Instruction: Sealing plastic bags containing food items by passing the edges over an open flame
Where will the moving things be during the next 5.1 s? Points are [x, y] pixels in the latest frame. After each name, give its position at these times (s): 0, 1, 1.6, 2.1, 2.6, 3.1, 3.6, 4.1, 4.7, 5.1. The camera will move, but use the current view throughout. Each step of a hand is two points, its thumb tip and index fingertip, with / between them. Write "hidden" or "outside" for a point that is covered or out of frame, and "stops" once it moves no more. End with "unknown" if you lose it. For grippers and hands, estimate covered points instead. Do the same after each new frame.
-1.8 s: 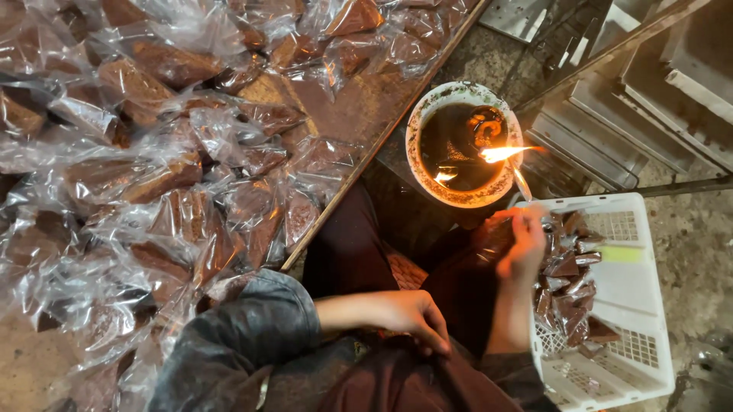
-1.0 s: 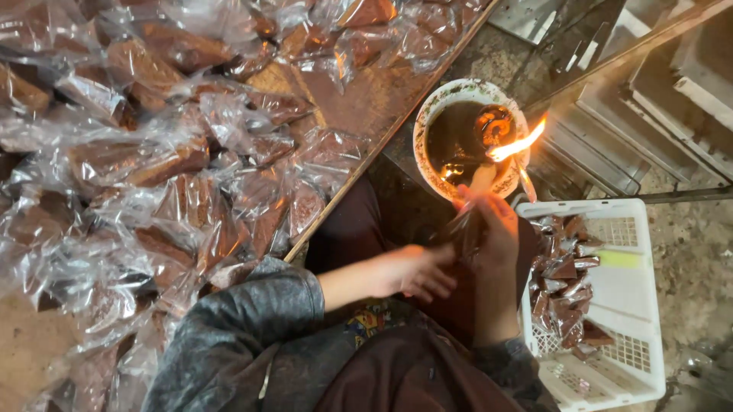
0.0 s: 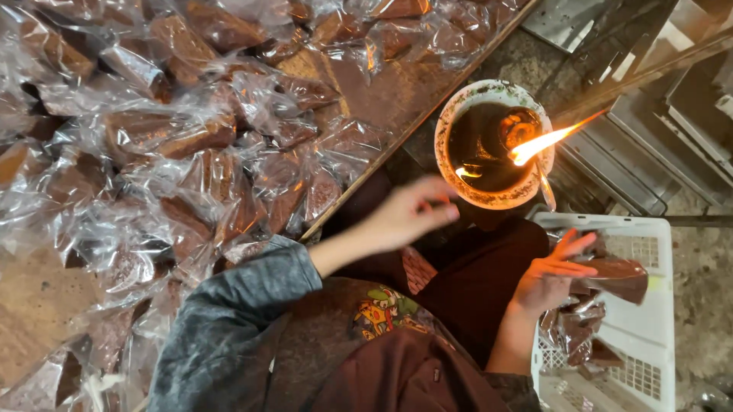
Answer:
brown cake wedge in clear bag: hidden [453, 203] [418, 249] [444, 233] [459, 235] [460, 228] [466, 234] [464, 234] [446, 269] [452, 263]
left hand: [450, 214]/[456, 194] [449, 212]/[445, 193] [443, 232]/[428, 232] [432, 202]/[428, 211] [448, 217]/[440, 208] [438, 219]/[438, 214] [438, 220]/[425, 216] [433, 216]/[414, 217] [442, 287]/[447, 278] [447, 281]/[455, 267]
right hand: [577, 256]/[578, 226] [473, 258]/[484, 213] [414, 282]/[417, 255] [461, 258]/[463, 235] [489, 247]/[485, 253] [498, 242]/[488, 257] [467, 251]/[503, 232] [487, 249]/[495, 256] [442, 275]/[449, 241] [442, 263]/[456, 243]

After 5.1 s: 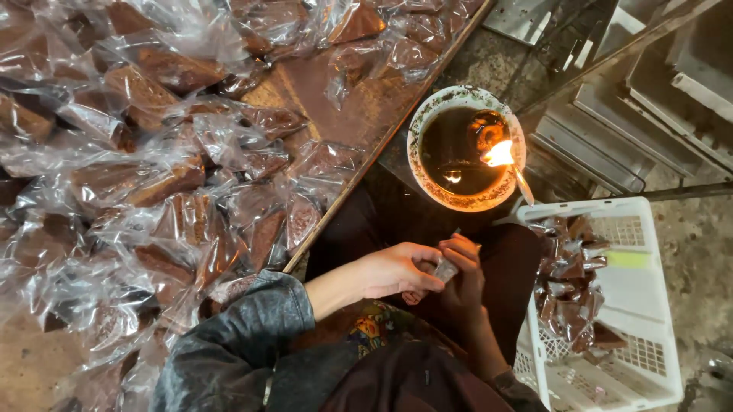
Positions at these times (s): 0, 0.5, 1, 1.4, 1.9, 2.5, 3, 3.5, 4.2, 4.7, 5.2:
brown cake wedge in clear bag: [444, 268] [497, 211] [474, 224] [426, 229] [424, 225] [578, 249] [578, 249] [578, 249] hidden hidden hidden
brown cake wedge in clear bag: [352, 63] [352, 63] [352, 63] [352, 63] [352, 63] [352, 63] [352, 63] [352, 63] [431, 245] [441, 232] [416, 266]
left hand: [441, 287]/[447, 272] [451, 301]/[455, 288] [452, 261]/[455, 270] [405, 192]/[427, 195] [392, 205]/[414, 197] [428, 266]/[435, 247] [378, 272]/[389, 245] [378, 120]/[347, 108] [437, 220]/[438, 217] [438, 217]/[426, 206] [437, 230]/[435, 227]
right hand: [434, 269]/[446, 247] [508, 188]/[522, 177] [488, 191]/[508, 172] [434, 237]/[476, 204] [462, 228]/[472, 204] [540, 263]/[530, 244] [408, 286]/[415, 255] [401, 278]/[399, 265] [395, 276]/[463, 214] [454, 241]/[451, 229] [425, 275]/[416, 250]

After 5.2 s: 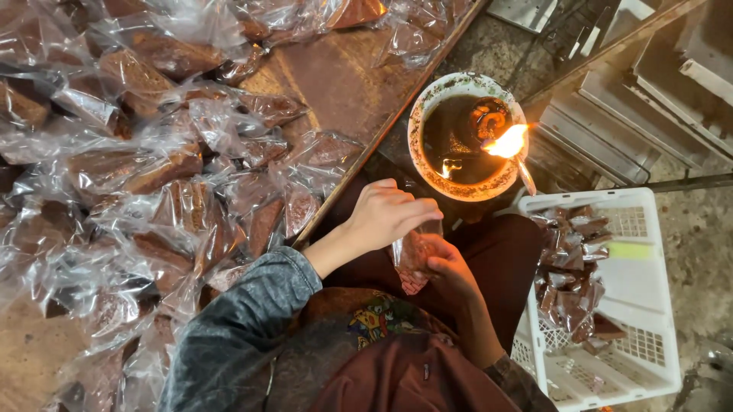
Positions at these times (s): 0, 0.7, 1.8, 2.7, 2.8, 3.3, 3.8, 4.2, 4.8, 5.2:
brown cake wedge in clear bag: [417, 250] [412, 214] [445, 209] [439, 219] [446, 215] [443, 214] [437, 204] [427, 202] [440, 206] [440, 210]
left hand: [438, 212]/[435, 210] [426, 182]/[414, 164] [433, 196]/[431, 194] [436, 199]/[422, 196] [439, 206]/[431, 200] [435, 189]/[427, 181] [436, 204]/[436, 178] [438, 186]/[424, 170] [436, 200]/[429, 175] [436, 190]/[427, 183]
right hand: [426, 261]/[417, 237] [431, 231]/[425, 208] [467, 215]/[450, 195] [455, 212]/[431, 217] [474, 212]/[443, 211] [467, 214]/[448, 208] [447, 222]/[462, 205] [431, 231]/[468, 197] [450, 222]/[465, 211] [460, 217]/[469, 216]

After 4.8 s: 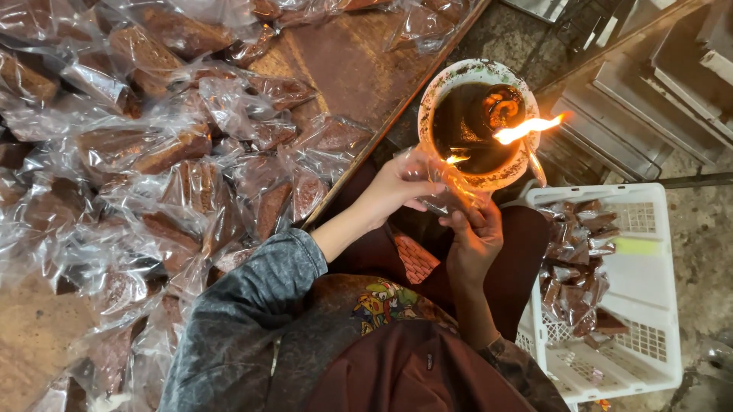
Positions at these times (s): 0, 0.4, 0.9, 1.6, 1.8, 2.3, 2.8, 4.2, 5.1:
brown cake wedge in clear bag: [449, 195] [448, 199] [453, 198] [444, 200] [449, 197] [460, 195] [465, 192] [436, 201] [447, 200]
left hand: [444, 189]/[437, 164] [444, 179]/[435, 172] [442, 180]/[429, 187] [438, 185]/[435, 173] [436, 170]/[435, 168] [446, 196]/[445, 178] [451, 217]/[453, 173] [439, 198]/[432, 188] [435, 185]/[426, 187]
right hand: [456, 212]/[472, 201] [467, 207]/[476, 207] [486, 209]/[475, 211] [464, 210]/[469, 209] [478, 211]/[484, 210] [476, 208]/[477, 207] [486, 211]/[488, 187] [441, 224]/[453, 204] [457, 222]/[469, 216]

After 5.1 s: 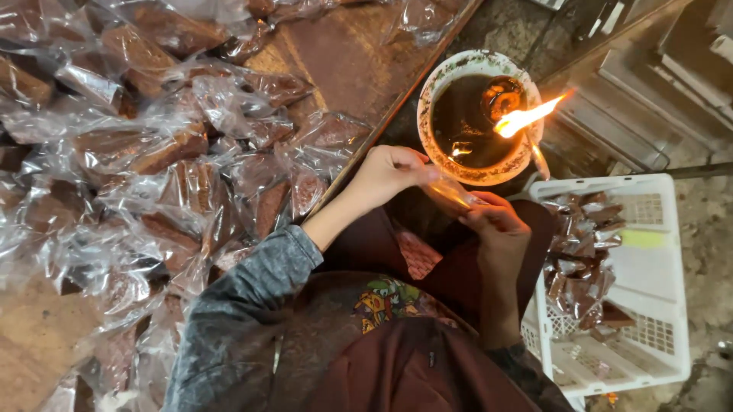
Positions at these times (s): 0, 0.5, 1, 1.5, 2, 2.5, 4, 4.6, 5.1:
brown cake wedge in clear bag: [449, 195] [465, 198] [465, 199] [503, 232] [450, 243] [486, 237] [463, 193] hidden hidden
left hand: [436, 180]/[427, 182] [454, 207]/[452, 177] [438, 180]/[430, 185] [461, 257]/[465, 240] [453, 257]/[467, 251] [449, 292]/[459, 305] [454, 205]/[463, 168] [294, 115]/[296, 93] [193, 54]/[187, 29]
right hand: [460, 217]/[472, 211] [510, 204]/[499, 217] [493, 221]/[504, 223] [541, 215]/[550, 230] [457, 245]/[452, 225] [500, 223]/[494, 219] [492, 189]/[482, 205] [480, 231]/[466, 210] [445, 242]/[440, 228]

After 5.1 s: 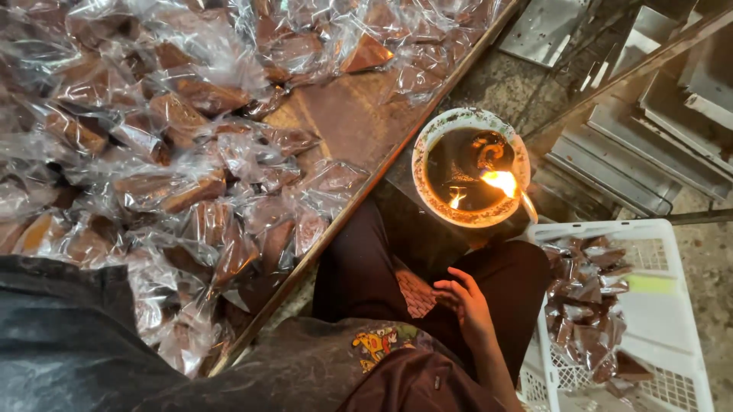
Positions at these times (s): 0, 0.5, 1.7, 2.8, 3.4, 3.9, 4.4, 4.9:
triangular brown cake in clear bag: [368, 55] [368, 55] [369, 50] [348, 81] stops
brown cake wedge in clear bag: [417, 80] [417, 80] [417, 80] [397, 91] [462, 248] [423, 267] [440, 274] [438, 272]
left hand: [228, 125]/[225, 107] [158, 95]/[149, 80] [373, 88]/[374, 70] [382, 114]/[388, 99] [443, 271]/[444, 231] [434, 259]/[421, 251] [434, 268]/[430, 261] [432, 257]/[426, 259]
right hand: [456, 286]/[451, 272] [454, 285]/[448, 274] [464, 290]/[468, 279] [457, 273]/[461, 254] [459, 275]/[475, 258] [437, 293]/[442, 270] [449, 295]/[458, 275] [465, 282]/[465, 283]

